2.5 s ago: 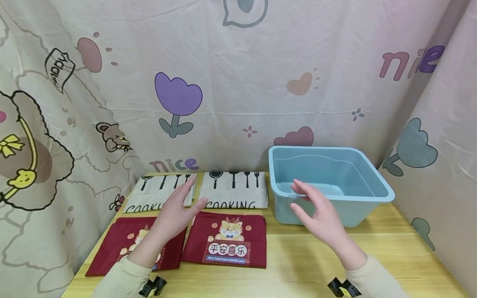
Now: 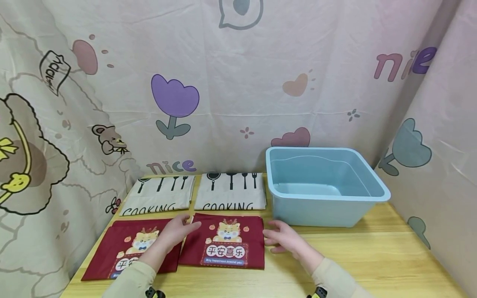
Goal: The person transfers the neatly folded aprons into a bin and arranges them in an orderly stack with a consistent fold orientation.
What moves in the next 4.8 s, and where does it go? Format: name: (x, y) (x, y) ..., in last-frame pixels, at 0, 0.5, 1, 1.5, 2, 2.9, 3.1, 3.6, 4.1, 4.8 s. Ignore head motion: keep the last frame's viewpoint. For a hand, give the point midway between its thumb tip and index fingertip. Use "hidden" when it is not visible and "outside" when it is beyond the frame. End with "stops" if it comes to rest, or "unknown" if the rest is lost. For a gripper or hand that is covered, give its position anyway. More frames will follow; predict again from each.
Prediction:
folded red apron with cartoon print: (224, 241) (224, 241) (224, 241) (224, 239) (224, 240) (225, 236) (223, 234) (217, 225) (210, 216) (213, 205)
left hand: (188, 222) (187, 223) (185, 224) (184, 225) (184, 226) (182, 223) (180, 221) (169, 212) (164, 203) (163, 195)
right hand: (262, 230) (260, 229) (260, 230) (257, 230) (256, 231) (257, 227) (256, 225) (250, 215) (246, 205) (250, 191)

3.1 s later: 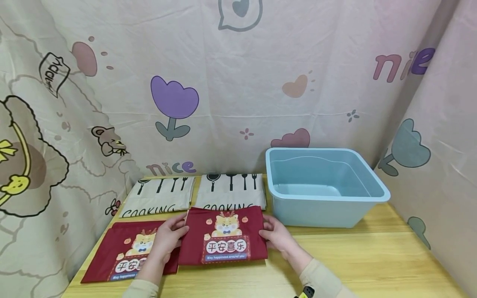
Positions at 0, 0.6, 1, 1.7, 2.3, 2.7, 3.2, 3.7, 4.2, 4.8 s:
folded red apron with cartoon print: (224, 235) (217, 226) (210, 218) (213, 207) (228, 199) (247, 194) (269, 187) (294, 181) (313, 177) (322, 170)
left hand: (180, 222) (169, 213) (164, 205) (163, 196) (177, 189) (195, 182) (216, 176) (239, 170) (258, 164) (271, 158)
right hand: (256, 226) (250, 216) (246, 206) (250, 192) (266, 186) (285, 181) (308, 173) (334, 169) (353, 165) (359, 158)

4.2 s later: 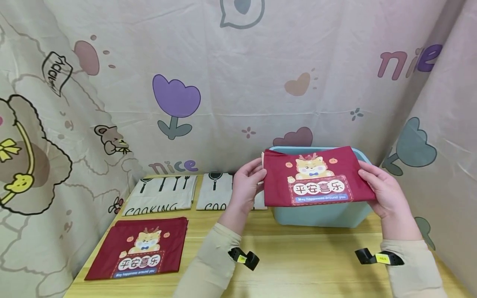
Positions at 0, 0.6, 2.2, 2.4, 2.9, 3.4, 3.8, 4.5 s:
folded red apron with cartoon print: (315, 177) (325, 170) (324, 169) (324, 172) (310, 192) stops
left hand: (260, 163) (273, 157) (277, 155) (281, 157) (288, 157) (287, 162) (285, 168) (275, 182)
right hand: (357, 164) (363, 157) (361, 158) (362, 158) (355, 158) (341, 164) (335, 169) (323, 184)

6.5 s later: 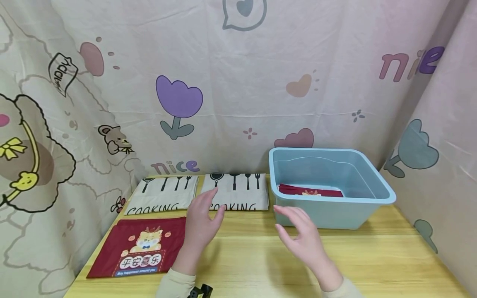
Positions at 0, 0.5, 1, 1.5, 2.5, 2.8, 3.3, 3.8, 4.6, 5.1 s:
left hand: (215, 198) (202, 198) (195, 202) (185, 209) (157, 220) (152, 223) (150, 225) (147, 228) (148, 237) (151, 236)
right hand: (272, 218) (260, 222) (254, 225) (248, 229) (238, 233) (235, 234) (229, 232) (224, 233) (217, 233) (213, 233)

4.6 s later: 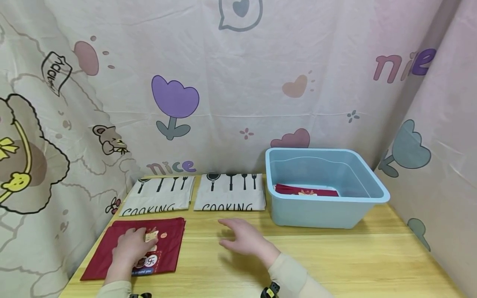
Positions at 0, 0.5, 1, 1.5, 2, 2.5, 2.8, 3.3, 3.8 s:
folded red apron with cartoon print: (136, 248) (138, 247) (153, 243) (172, 240) (183, 239) stops
left hand: (143, 238) (147, 237) (160, 234) (179, 233) (192, 233) (184, 228) (169, 223) (152, 223) (140, 225)
right hand: (214, 233) (209, 234) (211, 232) (222, 228) (225, 228) (224, 229) (223, 230) (222, 233) (221, 235)

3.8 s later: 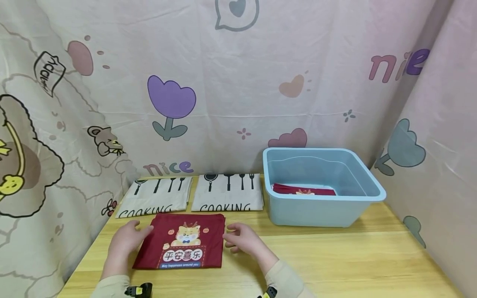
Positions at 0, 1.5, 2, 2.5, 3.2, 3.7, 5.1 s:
folded red apron with cartoon print: (181, 240) (180, 241) (181, 241) (181, 241) (184, 237) (185, 231) (190, 211)
right hand: (219, 235) (220, 234) (216, 236) (214, 235) (215, 232) (217, 225) (229, 205)

